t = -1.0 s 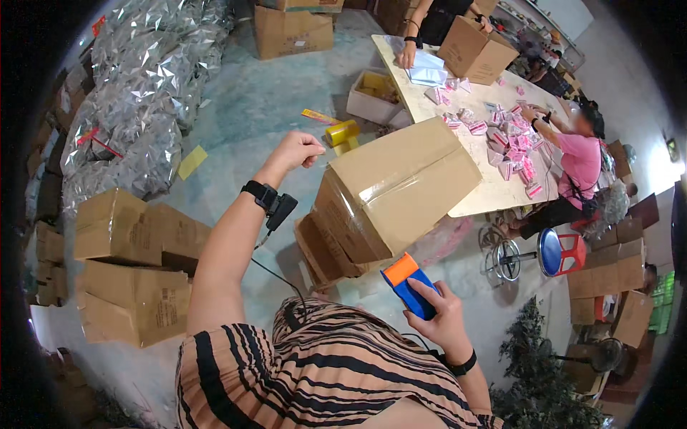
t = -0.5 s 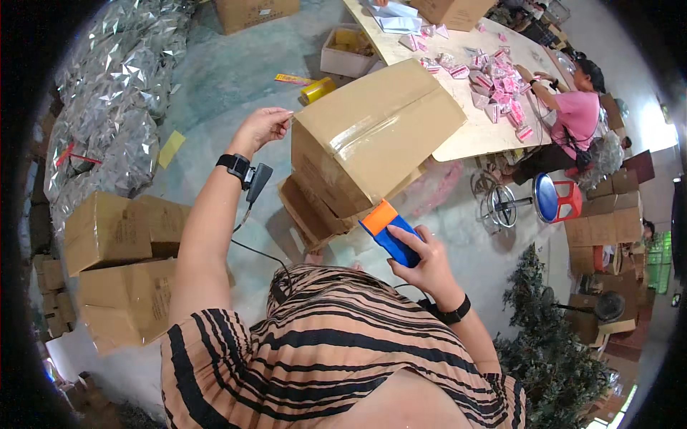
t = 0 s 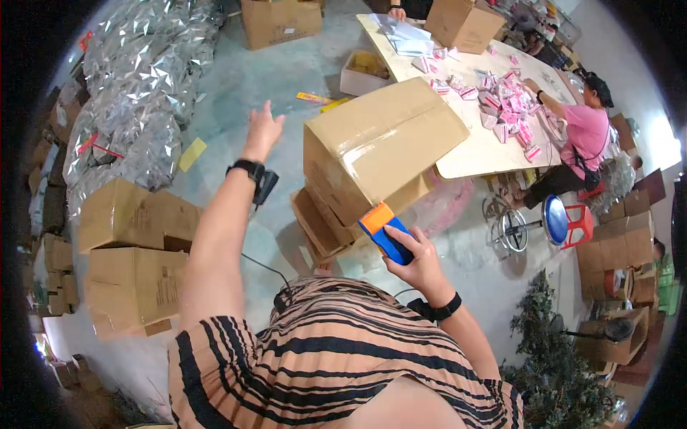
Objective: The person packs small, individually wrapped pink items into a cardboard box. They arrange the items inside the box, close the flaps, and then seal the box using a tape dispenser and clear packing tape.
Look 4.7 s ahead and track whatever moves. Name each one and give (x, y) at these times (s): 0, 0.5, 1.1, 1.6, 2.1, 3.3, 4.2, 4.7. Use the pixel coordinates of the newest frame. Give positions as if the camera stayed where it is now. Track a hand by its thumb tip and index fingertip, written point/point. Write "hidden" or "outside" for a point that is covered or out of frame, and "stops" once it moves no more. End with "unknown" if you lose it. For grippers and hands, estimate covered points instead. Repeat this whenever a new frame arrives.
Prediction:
blue and orange tape dispenser: (386, 233) (393, 243) (381, 228) (450, 229) (412, 124) (408, 134) stops
left hand: (279, 115)/(265, 101) (387, 197)/(398, 169) (375, 211)/(396, 177) (379, 212)/(378, 170) (374, 150)/(338, 121) (322, 124)/(310, 118) (394, 217)/(349, 170) (360, 211)/(325, 183)
right hand: (388, 260)/(388, 227) (390, 271)/(394, 239) (391, 254)/(393, 243) (446, 237)/(450, 220) (410, 152)/(407, 122) (404, 157)/(396, 131) (391, 154)/(387, 133) (391, 152)/(388, 130)

